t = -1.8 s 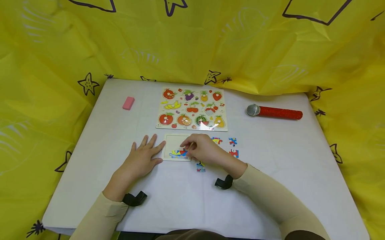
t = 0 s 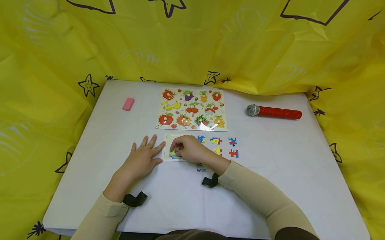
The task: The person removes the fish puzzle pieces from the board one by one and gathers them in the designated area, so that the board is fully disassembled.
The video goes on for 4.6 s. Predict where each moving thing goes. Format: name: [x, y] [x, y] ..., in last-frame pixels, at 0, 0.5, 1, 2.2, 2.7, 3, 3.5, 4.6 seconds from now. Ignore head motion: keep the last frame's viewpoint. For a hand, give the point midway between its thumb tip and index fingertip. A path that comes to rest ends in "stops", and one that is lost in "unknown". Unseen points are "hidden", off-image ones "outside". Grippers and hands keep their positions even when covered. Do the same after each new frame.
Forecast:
yellow and blue fish puzzle piece: [174, 154] [177, 151] [199, 154] [218, 167] stops
right hand: [176, 154] [180, 149] [201, 151] [223, 165] [209, 153] [188, 152] [186, 156] [187, 149]

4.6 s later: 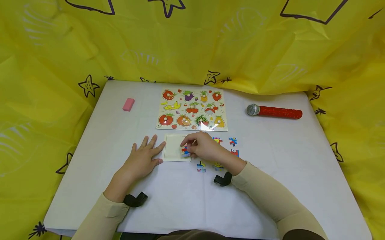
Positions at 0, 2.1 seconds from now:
red and blue fish puzzle piece: [186, 151] [237, 166]
right hand: [187, 149] [240, 164]

